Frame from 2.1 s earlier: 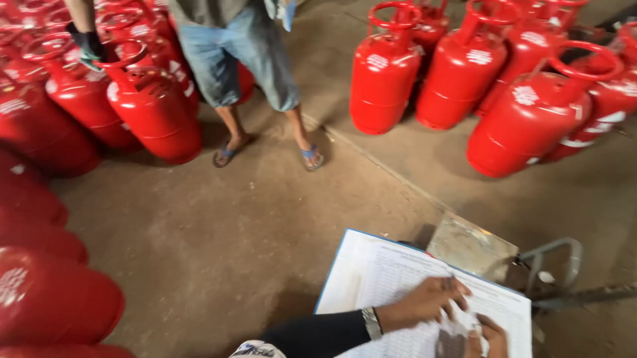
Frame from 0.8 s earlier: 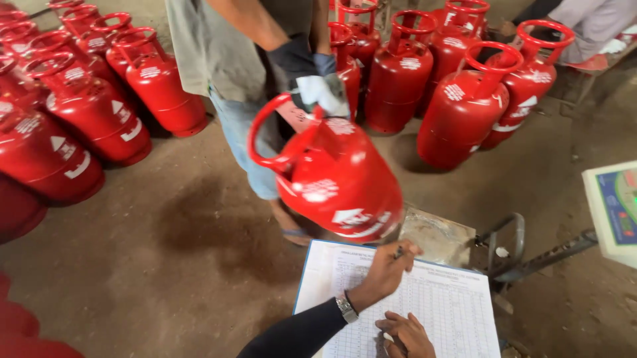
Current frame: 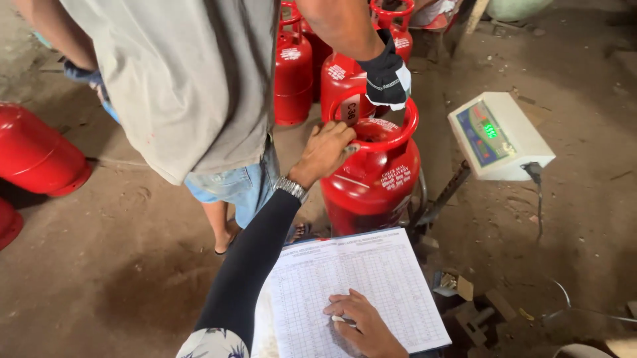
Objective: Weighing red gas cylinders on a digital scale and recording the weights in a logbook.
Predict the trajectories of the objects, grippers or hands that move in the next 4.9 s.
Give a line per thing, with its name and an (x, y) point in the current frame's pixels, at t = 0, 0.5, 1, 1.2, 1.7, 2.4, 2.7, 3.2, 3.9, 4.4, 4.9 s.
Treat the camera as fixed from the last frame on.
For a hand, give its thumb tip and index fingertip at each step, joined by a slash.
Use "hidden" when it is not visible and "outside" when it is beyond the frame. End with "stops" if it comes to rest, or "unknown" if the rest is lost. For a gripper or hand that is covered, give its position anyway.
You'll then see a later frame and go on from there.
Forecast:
black pen: (356, 177) (376, 137) (376, 128) (362, 161) (327, 243) (334, 244) (333, 248) (328, 258) (336, 248) (331, 252) (342, 290)
white chalk piece: (339, 319) (338, 318) (325, 330) (325, 333) (323, 340) (389, 253) (393, 215) (400, 156) (399, 154) (375, 259) (352, 253)
left hand: (356, 148)/(351, 140) (383, 136)/(382, 123) (385, 128)/(385, 119) (380, 125)/(380, 110) (340, 238)/(349, 245) (346, 239)/(351, 247) (347, 242)/(350, 250) (341, 251)/(343, 256) (350, 241)/(349, 250) (343, 248)/(355, 252) (346, 282)/(372, 290)
right hand: (336, 323)/(332, 320) (337, 323)/(334, 321) (325, 334)/(321, 323) (311, 349)/(309, 342) (320, 343)/(320, 340) (385, 254)/(378, 246) (402, 220)/(398, 211) (400, 157)/(403, 154) (401, 157)/(403, 157) (373, 260)/(375, 256) (348, 312)/(349, 298)

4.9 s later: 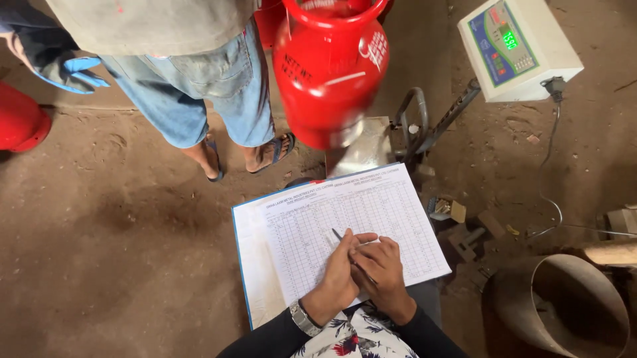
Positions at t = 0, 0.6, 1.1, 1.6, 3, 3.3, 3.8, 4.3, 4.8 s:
black pen: (343, 243) (368, 227) (374, 237) (375, 240) (351, 205) (337, 212) (342, 188) stops
white chalk piece: (351, 203) (324, 197) (320, 203) (323, 203) (362, 210) (362, 195) (360, 159) (352, 165) (350, 164)
left hand: (347, 232)/(374, 238) (338, 195)/(337, 192) (338, 197)/(336, 194) (341, 199)/(339, 195) (348, 210)/(354, 216) (347, 194)/(356, 195) (351, 184)/(352, 193) (352, 187)/(350, 197) (352, 186)/(347, 199)
right hand: (351, 265)/(352, 252) (358, 224)/(359, 221) (364, 229)/(364, 233) (364, 232)/(365, 238) (370, 206)/(369, 196) (346, 215)/(350, 199) (360, 162)/(358, 161) (352, 168)/(351, 169) (350, 168)/(350, 169)

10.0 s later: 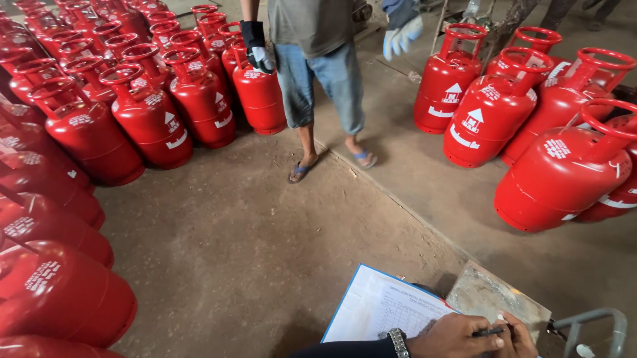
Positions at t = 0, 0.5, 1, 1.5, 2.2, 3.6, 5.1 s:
black pen: (488, 331) (491, 330) (491, 332) (494, 333) (495, 336) hidden (615, 239)
white chalk piece: (501, 317) (506, 315) (507, 317) (510, 317) (533, 328) (529, 331) (529, 331)
red gas cylinder: (261, 94) (261, 94) (261, 94) (261, 94) (261, 94) (554, 277) (543, 274)
left hand: (498, 342)/(481, 341) (501, 340)/(491, 339) (501, 343)/(490, 340) (502, 343)/(494, 338) (504, 351)/(488, 344) (606, 230)/(607, 210) (628, 246)/(603, 233)
right hand: (501, 321)/(502, 315) (507, 320)/(509, 310) (507, 322)/(508, 311) (509, 320)/(509, 312) (524, 327)/(527, 328) (529, 332)/(525, 324) (529, 333)/(526, 323)

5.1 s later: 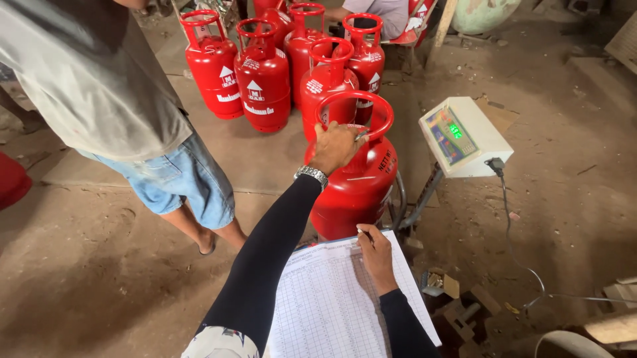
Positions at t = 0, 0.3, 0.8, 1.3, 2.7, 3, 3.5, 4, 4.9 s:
black pen: (359, 137) (347, 185) (326, 263) (329, 266) (328, 294) (321, 314) (343, 320) (343, 335) (346, 336)
white chalk piece: (360, 231) (359, 232) (357, 224) (376, 195) hidden hidden hidden (310, 281) (313, 284)
red gas cylinder: (352, 181) (353, 181) (188, 103) stops
left hand: (366, 138)/(353, 137) (341, 147)/(343, 140) (338, 254)/(349, 266) (341, 259)/(346, 266) (326, 276)/(343, 276) (318, 290)/(341, 295) (299, 268)/(307, 272) (324, 272)/(326, 276) (328, 276)/(329, 280)
right hand: (361, 232)/(357, 226) (360, 233)/(356, 229) (359, 230)/(357, 221) (376, 198)/(376, 188) (344, 278)/(343, 270) (318, 314)/(315, 301) (338, 318)/(338, 316) (328, 328)/(330, 327) (330, 326)/(332, 329)

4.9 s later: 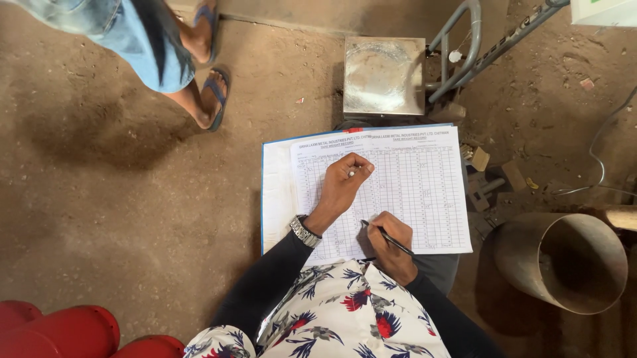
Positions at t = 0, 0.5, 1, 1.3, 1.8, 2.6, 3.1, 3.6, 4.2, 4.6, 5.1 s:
black pen: (388, 238) (404, 240) (378, 188) (375, 178) (382, 142) (395, 162) (386, 153) (423, 69) outside outside outside
white chalk piece: (351, 173) (352, 172) (376, 161) (391, 154) (414, 144) hidden hidden hidden hidden hidden hidden
red gas cylinder: hidden hidden hidden hidden hidden outside outside outside (432, 15) (426, 8) (414, 17)
left hand: (372, 167)/(371, 170) (372, 168)/(370, 170) (379, 161)/(393, 163) (386, 151)/(400, 153) (397, 144)/(399, 153) (403, 173)/(400, 164) (399, 154)/(398, 159) outside outside outside outside
right hand: (370, 225)/(373, 228) (383, 229)/(384, 236) (385, 190)/(390, 166) (389, 173)/(394, 156) (420, 129)/(415, 127) (414, 121)/(414, 119) (412, 132)/(411, 128) stops

